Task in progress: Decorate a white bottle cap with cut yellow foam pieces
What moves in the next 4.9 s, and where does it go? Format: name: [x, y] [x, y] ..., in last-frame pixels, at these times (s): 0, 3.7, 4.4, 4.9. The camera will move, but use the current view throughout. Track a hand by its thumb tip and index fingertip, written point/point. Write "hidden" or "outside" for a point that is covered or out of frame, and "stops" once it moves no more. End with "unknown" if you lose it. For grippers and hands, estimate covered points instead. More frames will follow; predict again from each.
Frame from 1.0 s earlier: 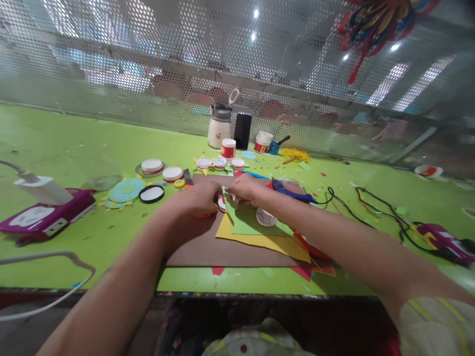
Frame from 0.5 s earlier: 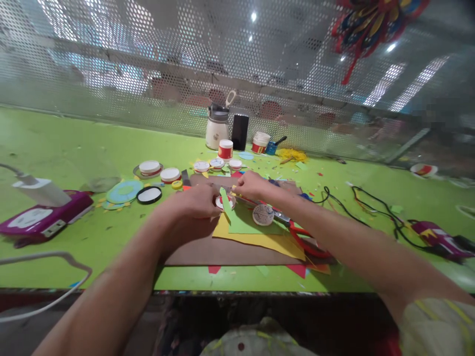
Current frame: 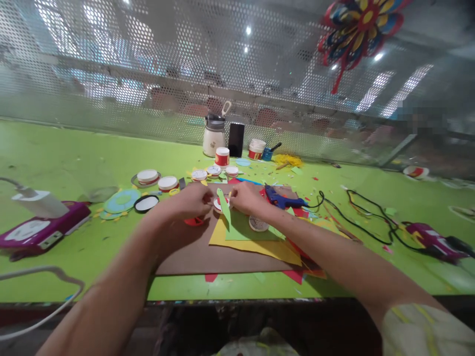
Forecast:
plain white cap: [220, 205] hidden [239, 197] [237, 192]
silver pen: hidden [238, 207] [259, 207] [259, 207]
right hand: [234, 201]/[232, 206] [243, 234]/[236, 219] [269, 199]/[264, 200] [265, 203]/[261, 207]

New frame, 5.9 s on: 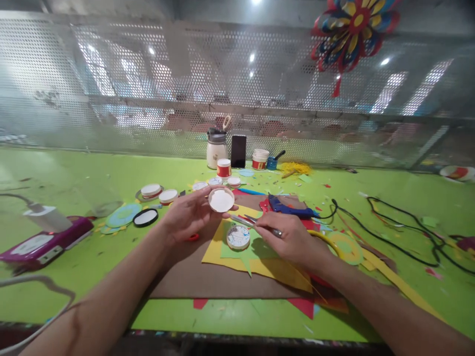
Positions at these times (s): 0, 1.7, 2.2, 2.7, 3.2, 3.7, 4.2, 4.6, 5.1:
plain white cap: [221, 200] [212, 217] stops
yellow foam strip: [397, 284] [397, 284] [397, 284] [397, 284] [408, 262] [306, 214] [265, 209] [270, 216] [270, 219]
left hand: [214, 191]/[228, 190] [212, 213]/[214, 207] [251, 231]/[250, 231] [284, 279]/[273, 292] [293, 275]/[279, 279] [301, 221]/[301, 235] [264, 216]/[277, 225] [268, 223]/[283, 234] [281, 229]/[271, 226]
right hand: [257, 230]/[254, 234] [297, 213]/[295, 218] [373, 230]/[366, 234] [417, 252]/[425, 261] [440, 275]/[438, 288] [309, 226]/[310, 235] [272, 218]/[270, 221] [277, 213]/[282, 214] [273, 216]/[279, 221]

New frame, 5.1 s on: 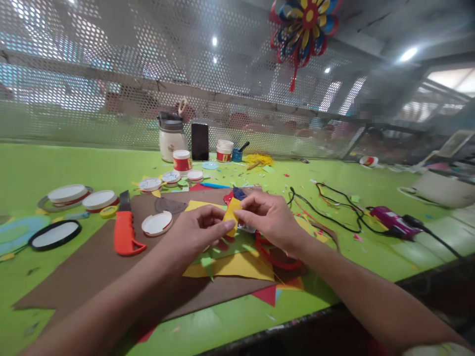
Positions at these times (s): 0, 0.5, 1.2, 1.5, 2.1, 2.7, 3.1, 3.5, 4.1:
yellow foam strip: [232, 216] [228, 218] [231, 218] [230, 217] [233, 214] [229, 216] [239, 210] [234, 234] [232, 233]
left hand: [242, 227]/[232, 224] [236, 223]/[224, 228] [228, 211]/[229, 221] [231, 216]/[225, 228] [225, 214]/[220, 228] [237, 225]/[229, 227] [224, 231]/[228, 233] [226, 214]/[227, 214] [233, 222]/[231, 225]
right hand: [234, 214]/[240, 217] [232, 213]/[232, 211] [233, 211]/[237, 217] [234, 211]/[238, 216] [237, 207]/[242, 213] [237, 205]/[239, 217] [245, 195]/[244, 207] [243, 197]/[240, 209] [233, 219]/[235, 215]

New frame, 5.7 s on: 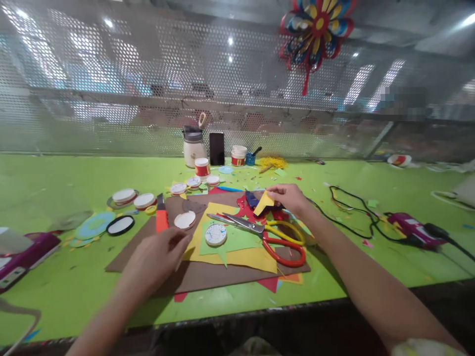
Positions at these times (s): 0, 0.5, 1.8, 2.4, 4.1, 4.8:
white cap with blue markings: [216, 234] [216, 234] [216, 234] [216, 234] [158, 220] [119, 234]
scissors with red and yellow handles: [264, 233] [265, 232] [268, 264] [287, 276] [283, 233] [283, 233]
small pointed green foam piece: [223, 255] [223, 255] [223, 255] [223, 255] hidden [220, 270]
left hand: [194, 239]/[192, 241] [203, 239]/[194, 226] [198, 245]/[200, 225] [194, 231]/[192, 229] [162, 222]/[158, 212] unknown
right hand: [267, 193]/[265, 194] [276, 232]/[271, 228] [284, 282]/[260, 255] [305, 297]/[274, 263] [223, 250]/[228, 247] [215, 246]/[223, 240]

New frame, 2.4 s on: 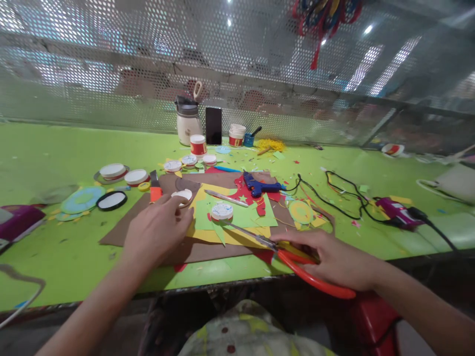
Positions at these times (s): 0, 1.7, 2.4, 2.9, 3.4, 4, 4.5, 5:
white cap with blue markings: [222, 212] [150, 194] [104, 208] [66, 220] [67, 212] [132, 234] [132, 230] [135, 231]
scissors with red and yellow handles: [281, 250] [278, 213] [278, 213] [278, 213] [278, 213] [278, 213] [280, 213] [275, 213]
small pointed green foam piece: [220, 233] hidden [216, 245] [206, 223] [122, 231] [155, 243] stops
left hand: [190, 208]/[186, 207] [154, 197]/[150, 188] unknown
right hand: [298, 267]/[269, 239] [219, 227]/[223, 225] [211, 223]/[219, 218] [219, 227]/[222, 233] [140, 240]/[148, 240] [195, 265]/[192, 265] [288, 208]/[279, 207] [266, 207]/[262, 208]

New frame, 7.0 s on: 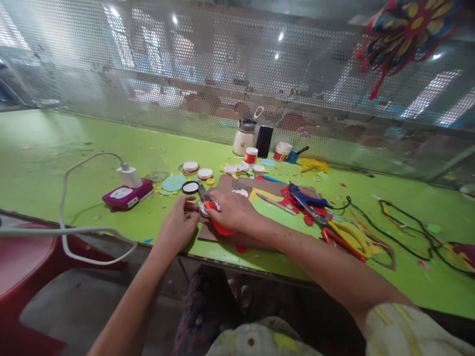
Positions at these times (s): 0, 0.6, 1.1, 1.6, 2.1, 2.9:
yellow foam sheet: [264, 205] [262, 222] [276, 220] [276, 218] [294, 247] [292, 252]
green foam sheet: [271, 211] [271, 211] [280, 208] [282, 209] [299, 229] [278, 223]
left hand: [199, 211]/[197, 200] [262, 269]/[275, 269] [266, 239]/[272, 235] [254, 204]/[247, 199] [270, 238]/[276, 243] [283, 243]/[279, 235]
right hand: [208, 208]/[213, 200] [274, 236]/[278, 235] [277, 237]/[283, 238] [285, 233]/[285, 243] [320, 265]/[306, 264] [300, 226]/[289, 218]

